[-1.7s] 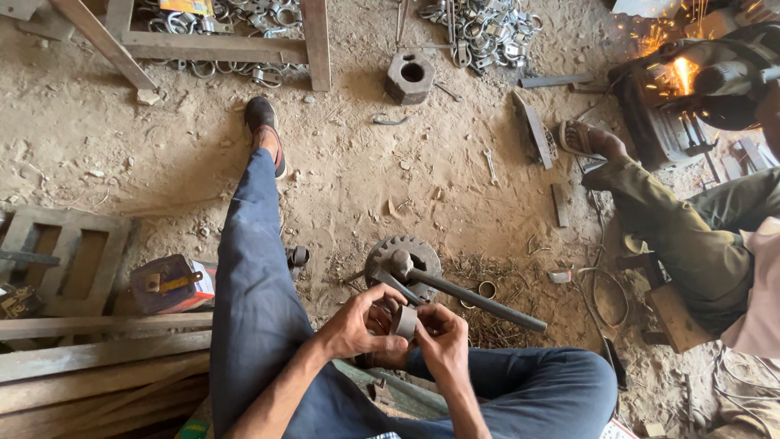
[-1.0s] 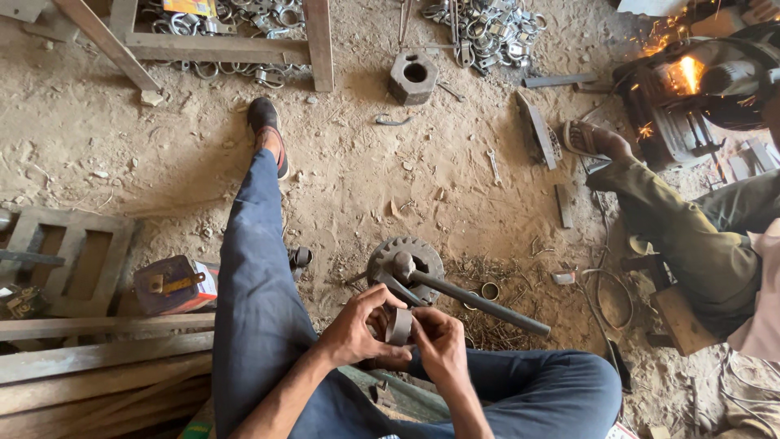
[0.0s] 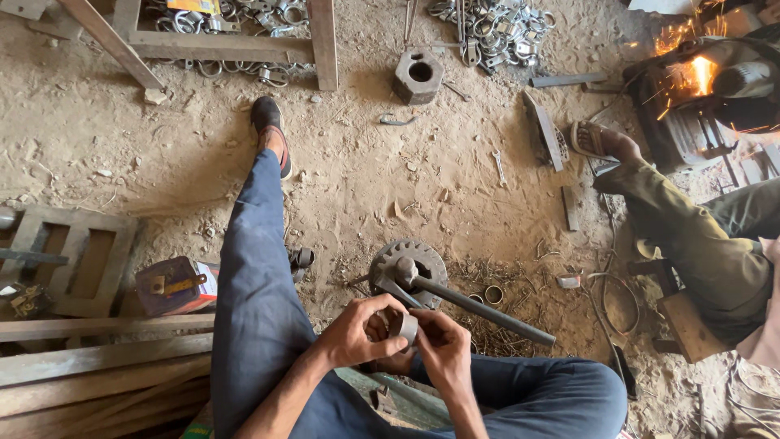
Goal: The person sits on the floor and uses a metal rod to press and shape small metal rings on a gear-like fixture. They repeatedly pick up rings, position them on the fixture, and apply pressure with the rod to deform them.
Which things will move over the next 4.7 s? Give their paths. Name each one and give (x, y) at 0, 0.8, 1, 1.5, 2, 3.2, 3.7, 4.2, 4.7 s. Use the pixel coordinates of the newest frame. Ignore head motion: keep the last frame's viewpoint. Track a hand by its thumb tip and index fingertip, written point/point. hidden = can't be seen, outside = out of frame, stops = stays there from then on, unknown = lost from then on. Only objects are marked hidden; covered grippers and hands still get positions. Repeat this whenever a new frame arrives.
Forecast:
wide metal ring: (403, 329) (390, 317) (393, 323) (394, 329) (397, 326) (405, 324) stops
left hand: (403, 344)/(405, 320) (383, 302)/(396, 317) (390, 313)/(394, 324) (397, 322)/(392, 327) (396, 321)/(396, 326) (399, 349)/(413, 308) (398, 349)/(413, 309) (399, 350)/(415, 313) (401, 349)/(412, 289)

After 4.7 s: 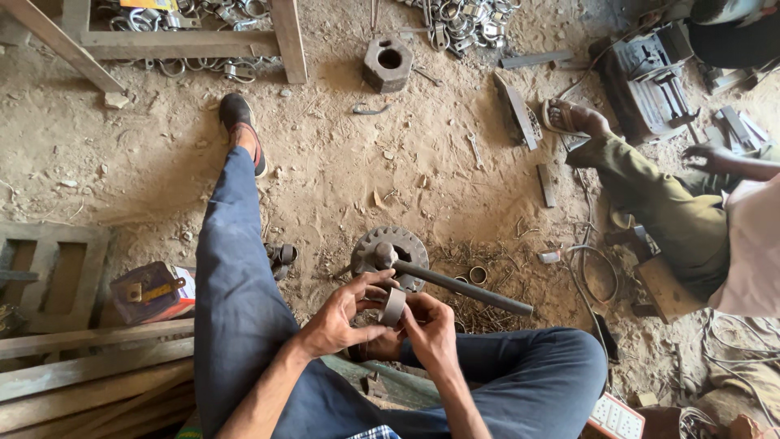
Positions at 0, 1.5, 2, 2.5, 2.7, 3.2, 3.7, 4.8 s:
wide metal ring: (392, 307) (370, 288) (367, 284) (387, 309) (388, 310) (390, 312) (391, 314) (372, 296)
left hand: (387, 334)/(393, 274) (386, 310)/(376, 271) (367, 305)/(369, 262) (391, 335)/(395, 291) (392, 337)/(395, 293) (394, 338)/(396, 296) (394, 342)/(396, 297) (372, 323)/(377, 277)
right hand: (401, 306)/(397, 300) (415, 303)/(414, 306) (414, 302)/(407, 280) (400, 301)/(405, 296) (400, 301)/(405, 298) (402, 307)/(406, 301) (401, 308)/(406, 303) (404, 302)/(401, 320)

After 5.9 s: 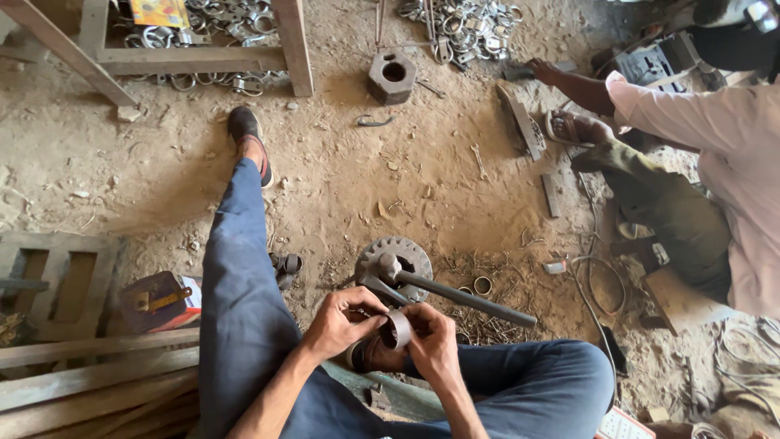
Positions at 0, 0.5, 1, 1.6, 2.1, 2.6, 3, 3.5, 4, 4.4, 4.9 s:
wide metal ring: (396, 329) (383, 317) (369, 301) (382, 314) (381, 318) (378, 310) (377, 309) (385, 327) (390, 329) (392, 331) (366, 295)
left hand: (385, 321)/(385, 312) (382, 309)/(385, 300) (371, 297)/(373, 286) (381, 304)/(383, 297) (382, 310)/(389, 302) (378, 301)/(384, 293) (376, 303)/(385, 292) (385, 313)/(394, 303) (384, 316)/(396, 306) (385, 322)/(395, 308) (369, 288)/(371, 279)
right hand: (400, 323)/(400, 316) (397, 313)/(398, 312) (396, 312)/(403, 311) (396, 315)/(397, 310) (395, 311)/(396, 310) (408, 304)/(407, 309) (396, 310)/(398, 302) (398, 318)/(400, 316) (397, 321)/(400, 312) (399, 322)/(404, 312) (417, 300)/(422, 316)

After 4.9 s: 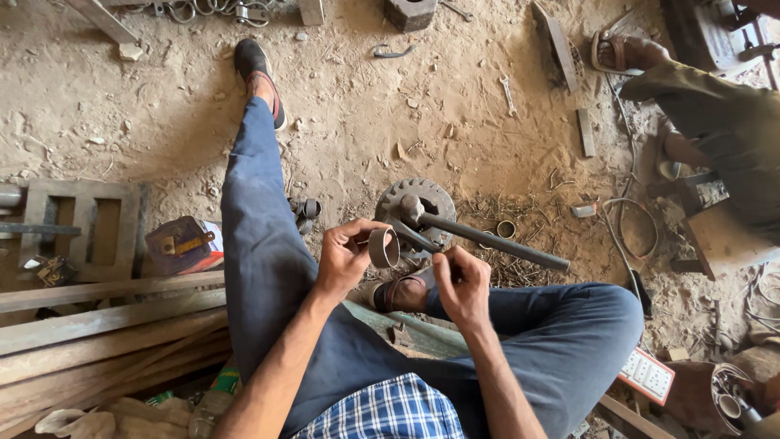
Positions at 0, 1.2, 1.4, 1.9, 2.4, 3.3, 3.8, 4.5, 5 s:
wide metal ring: (384, 248) (411, 272) (404, 269) (394, 273) (391, 273) (396, 280) (393, 266) (398, 259) (397, 253)
left hand: (386, 240)/(389, 230) (404, 262)/(410, 250) (402, 258)/(409, 248) (403, 266)/(411, 258) (405, 267)/(409, 264) (410, 276)/(409, 268) (405, 260)/(408, 257) (393, 252)/(393, 246) (397, 248)/(392, 242)
right hand: (438, 252)/(444, 269) (419, 265)/(426, 257) (417, 262)/(423, 252) (413, 267)/(413, 266) (413, 269)/(411, 272) (407, 278)/(418, 277) (416, 263)/(415, 267) (415, 271)/(413, 265) (434, 253)/(425, 259)

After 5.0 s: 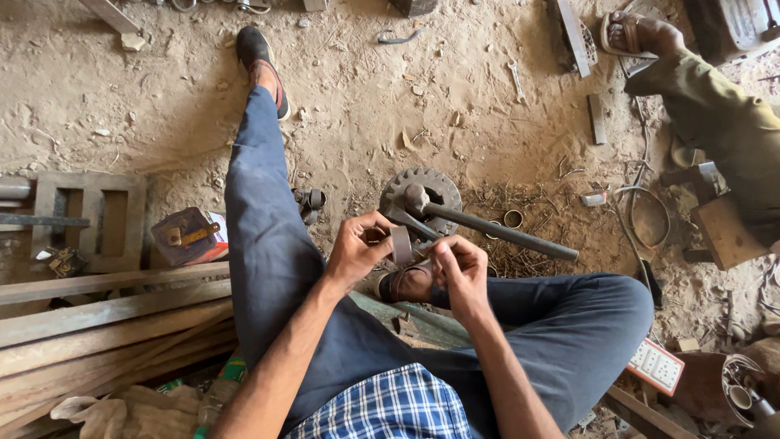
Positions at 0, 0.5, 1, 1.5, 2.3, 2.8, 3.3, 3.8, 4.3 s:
wide metal ring: (401, 245) (392, 237) (401, 250) (395, 239) (389, 226) (403, 245) (404, 245) (395, 232) (392, 233)
left hand: (401, 241)/(396, 235) (393, 233)/(391, 231) (402, 248)/(406, 245) (396, 238)/(401, 232) (386, 228)/(386, 228) (402, 247)/(404, 246) (401, 248)/(403, 246) (393, 236)/(398, 235) (392, 236)/(392, 232)
right hand: (439, 245)/(429, 251) (411, 265)/(415, 251) (409, 269)/(411, 273) (418, 256)/(421, 257) (415, 256)/(415, 235) (415, 261)/(412, 265) (422, 255)/(416, 260) (409, 261)/(411, 249) (404, 258)/(414, 239)

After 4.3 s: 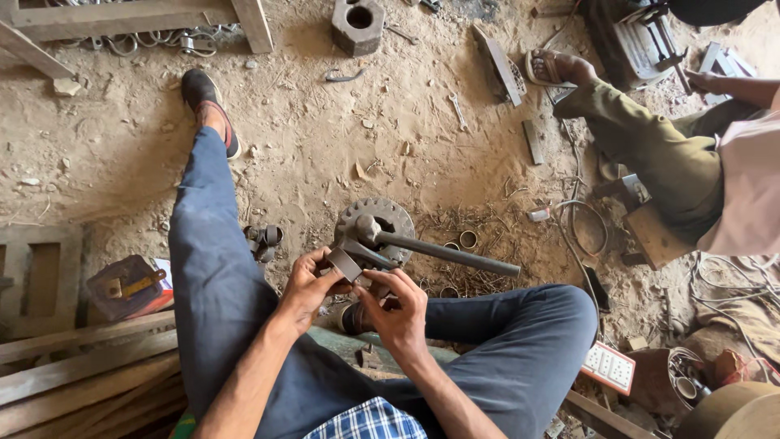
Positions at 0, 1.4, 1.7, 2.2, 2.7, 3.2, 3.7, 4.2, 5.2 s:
wide metal ring: (345, 265) (357, 269) (357, 269) (358, 277) (356, 274) (359, 278) (352, 267) (357, 272) (359, 271)
left hand: (346, 267)/(346, 263) (352, 277)/(362, 258) (353, 282)/(353, 255) (349, 279)/(371, 263) (351, 276)/(363, 261) (355, 282)/(367, 262) (350, 273)/(353, 253) (358, 283)/(353, 255) (355, 273)/(354, 258)
right hand: (358, 289)/(367, 270) (365, 294)/(369, 284) (373, 288)/(377, 277) (360, 298)/(360, 294) (369, 292)/(369, 286) (367, 298)/(370, 292) (373, 293)/(372, 276) stops

